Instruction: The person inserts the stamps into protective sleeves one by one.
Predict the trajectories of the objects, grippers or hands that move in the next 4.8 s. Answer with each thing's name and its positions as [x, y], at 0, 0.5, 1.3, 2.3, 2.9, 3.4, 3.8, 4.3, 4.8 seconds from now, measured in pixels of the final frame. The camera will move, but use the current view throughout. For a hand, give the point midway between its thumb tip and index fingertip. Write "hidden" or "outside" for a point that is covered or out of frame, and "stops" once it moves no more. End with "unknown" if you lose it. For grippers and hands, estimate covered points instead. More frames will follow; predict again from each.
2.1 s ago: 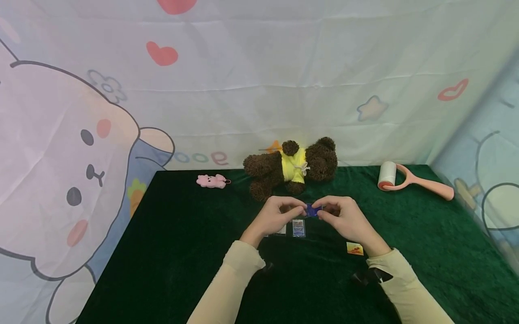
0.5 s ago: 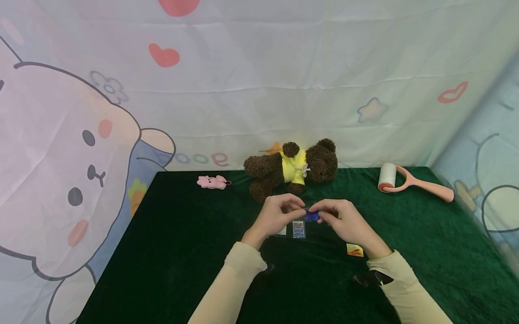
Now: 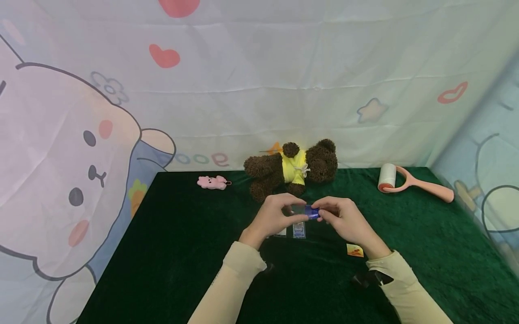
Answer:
clear plastic sleeve: [302, 211] [302, 211] [304, 210] [306, 213] [307, 214] [308, 215] stops

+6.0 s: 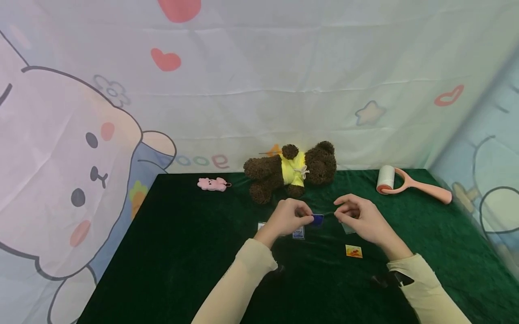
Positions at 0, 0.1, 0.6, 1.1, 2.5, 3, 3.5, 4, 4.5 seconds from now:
blue stamp: [317, 220] [316, 223] [315, 228] [315, 231] hidden [315, 230] stops
clear plastic sleeve: [317, 219] [316, 222] [315, 228] [315, 230] hidden [315, 229] stops
yellow-orange stamp: [354, 251] [354, 251] [354, 251] [354, 251] [354, 251] [356, 250] [358, 249] [358, 236] [353, 218]
clear plastic sleeve: [349, 229] [349, 229] [349, 229] [349, 229] [349, 229] [349, 229] [351, 226] [346, 223] [331, 212]
left hand: [308, 215] [308, 215] [305, 219] [306, 221] [338, 215] [346, 219] [345, 220] [338, 216] [325, 208]
right hand: [329, 206] [331, 208] [336, 214] [338, 223] [346, 243] [348, 239] [350, 240] [349, 230] [346, 213]

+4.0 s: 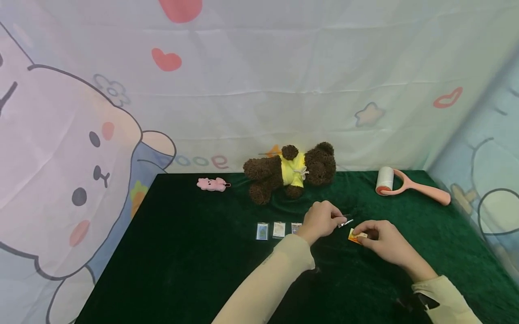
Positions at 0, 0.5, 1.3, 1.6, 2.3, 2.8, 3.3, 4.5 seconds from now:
yellow-orange stamp: [357, 237] [352, 218] [326, 206] [318, 204] [314, 209] [315, 211] [314, 213] [311, 214]
clear plastic sleeve: [345, 223] [330, 212] [303, 212] stops
left hand: [337, 217] [324, 209] [298, 206] [297, 207] [297, 208] [298, 209] [299, 209] [305, 211]
right hand: [348, 230] [345, 214] [323, 203] [317, 201] [314, 205] [315, 207] [315, 209] [311, 211]

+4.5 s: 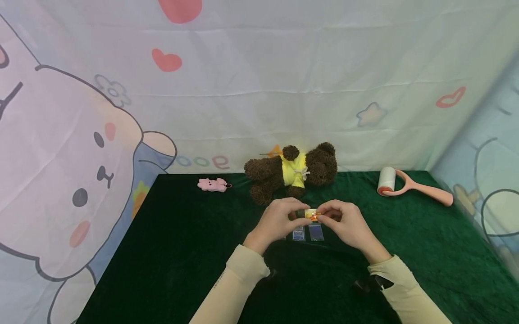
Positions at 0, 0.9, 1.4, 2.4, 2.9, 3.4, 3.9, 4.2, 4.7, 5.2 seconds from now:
yellow-orange stamp: [312, 215] [311, 215] [309, 216] [310, 219] [314, 222] [323, 223] [333, 225] [335, 230] stops
clear plastic sleeve: [305, 214] [308, 215] [308, 216] [309, 219] [314, 222] [323, 223] [333, 225] [335, 229] stops
left hand: [306, 212] [304, 212] [306, 213] [311, 216] [309, 217] [315, 217] [325, 216] [327, 221] stops
right hand: [312, 212] [314, 207] [313, 208] [311, 210] [311, 211] [321, 206] [334, 204] stops

